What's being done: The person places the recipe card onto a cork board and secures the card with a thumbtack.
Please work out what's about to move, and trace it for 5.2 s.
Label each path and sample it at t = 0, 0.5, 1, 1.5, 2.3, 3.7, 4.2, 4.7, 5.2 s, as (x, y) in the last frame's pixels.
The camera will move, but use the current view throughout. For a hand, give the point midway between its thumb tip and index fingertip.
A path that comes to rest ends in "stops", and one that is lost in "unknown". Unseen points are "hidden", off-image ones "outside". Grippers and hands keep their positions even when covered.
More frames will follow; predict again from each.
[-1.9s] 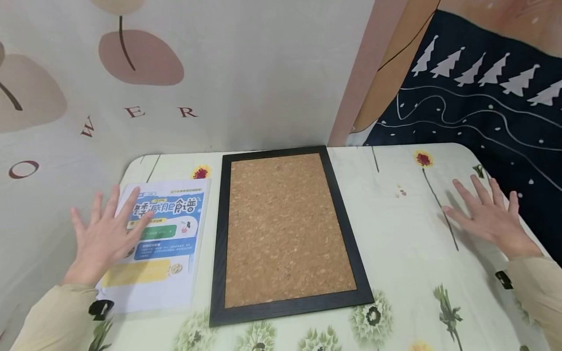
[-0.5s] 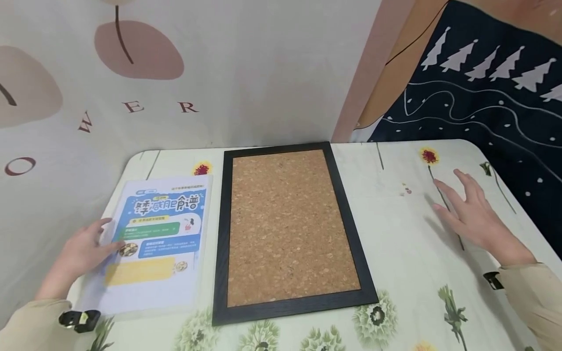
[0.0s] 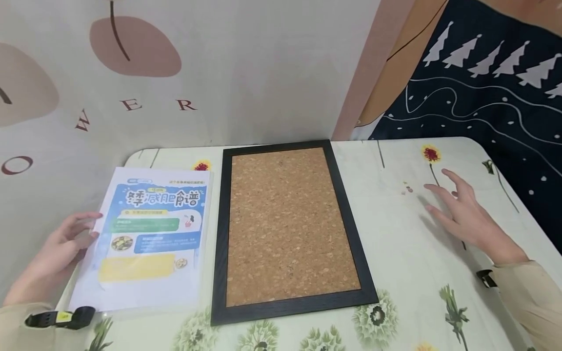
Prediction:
laminated recipe card: (147, 236) (126, 201) (144, 184) (142, 172) (223, 200) (281, 214) (284, 216) stops
pale pink thumbtack: (403, 192) (403, 192) (403, 192) (402, 191) (405, 188) (397, 193) (394, 194) (385, 190) (384, 192)
left hand: (92, 225) (48, 193) (66, 176) (59, 164) (167, 187) (221, 200) (225, 201) (229, 202) (229, 205)
right hand: (421, 197) (415, 201) (401, 187) (397, 190) (400, 188) (391, 194) (390, 195) (382, 191) (381, 193)

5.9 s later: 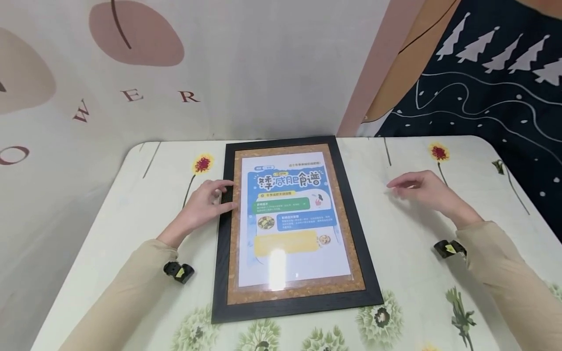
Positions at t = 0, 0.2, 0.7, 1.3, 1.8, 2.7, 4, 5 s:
pale pink thumbtack: (388, 187) (381, 181) (362, 175) (333, 164) (307, 163) (280, 154) stops
right hand: (385, 188) (378, 184) (358, 176) (327, 165) (301, 164) (272, 155) stops

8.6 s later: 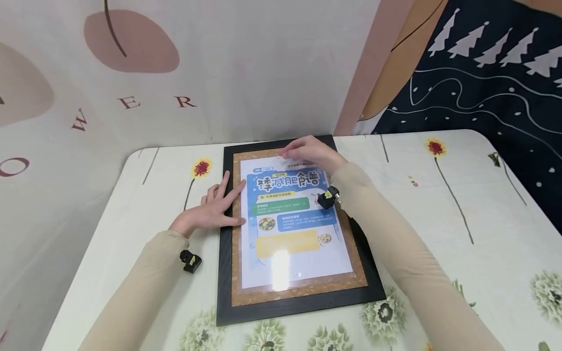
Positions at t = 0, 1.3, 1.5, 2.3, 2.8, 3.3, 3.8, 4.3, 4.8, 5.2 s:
magenta thumbtack: (414, 183) (414, 183) (414, 183) (414, 183) (414, 184) (415, 182) (415, 175) (406, 173) (393, 178) (385, 180)
right hand: (274, 155) (350, 161) (364, 167) (406, 169) (410, 182) (409, 180) (414, 169) (402, 170) (390, 175) (380, 179)

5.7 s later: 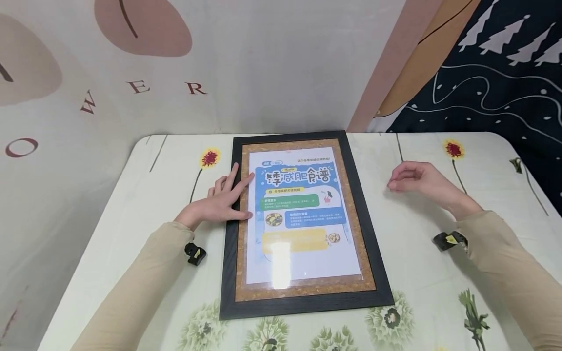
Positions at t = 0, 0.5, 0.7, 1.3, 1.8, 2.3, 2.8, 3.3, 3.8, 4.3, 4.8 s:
magenta thumbtack: (390, 185) (381, 187) (374, 189) (360, 194) (353, 197) (347, 202) (345, 201) (343, 203) stops
right hand: (385, 183) (373, 187) (366, 189) (353, 194) (347, 197) (339, 204) stops

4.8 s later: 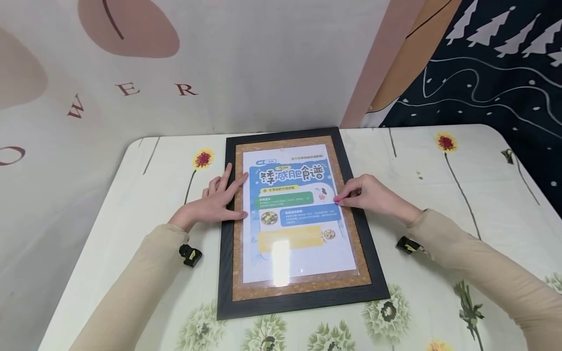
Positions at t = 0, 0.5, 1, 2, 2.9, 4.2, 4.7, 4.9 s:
right hand: (330, 203) (331, 202) (331, 204) (331, 204) (331, 205) (368, 186) (388, 176) (396, 168)

